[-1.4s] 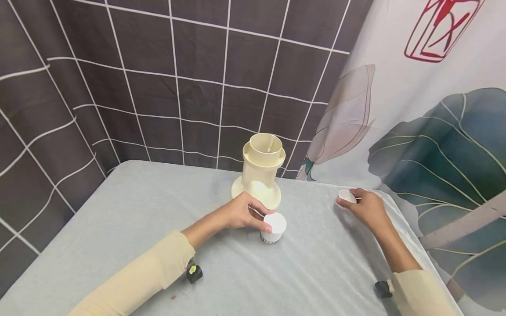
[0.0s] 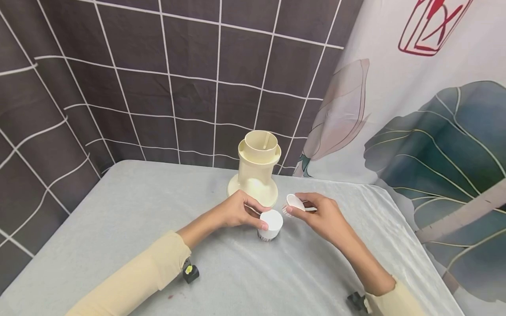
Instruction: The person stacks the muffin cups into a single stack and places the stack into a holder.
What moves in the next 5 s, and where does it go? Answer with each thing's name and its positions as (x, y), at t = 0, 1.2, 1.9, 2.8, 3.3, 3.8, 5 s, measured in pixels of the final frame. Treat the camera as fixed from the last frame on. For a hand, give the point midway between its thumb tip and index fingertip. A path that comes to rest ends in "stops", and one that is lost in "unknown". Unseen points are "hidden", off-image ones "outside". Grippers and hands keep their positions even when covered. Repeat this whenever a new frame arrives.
single white muffin cup: (294, 204) (276, 215) (272, 218) (272, 220) (271, 219) (269, 211) (270, 121)
stack of white muffin cups: (270, 226) (268, 231) (267, 232) (268, 231) (269, 229) (267, 222) (268, 137)
left hand: (271, 222) (269, 221) (270, 222) (271, 221) (270, 221) (266, 214) (266, 123)
right hand: (293, 203) (276, 215) (273, 219) (272, 223) (275, 225) (275, 218) (280, 126)

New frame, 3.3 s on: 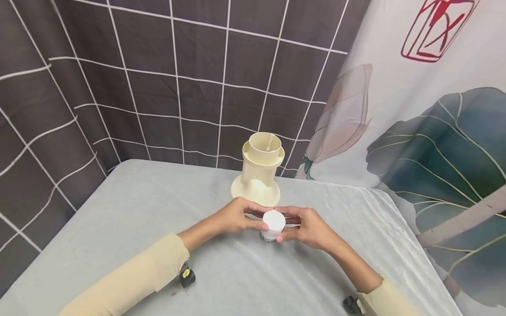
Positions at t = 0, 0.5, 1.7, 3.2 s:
single white muffin cup: (274, 219) (271, 212) (275, 123) (265, 138)
stack of white muffin cups: (272, 230) (270, 222) (273, 138) (265, 144)
left hand: (273, 222) (269, 215) (271, 125) (264, 142)
right hand: (277, 226) (278, 219) (284, 128) (274, 142)

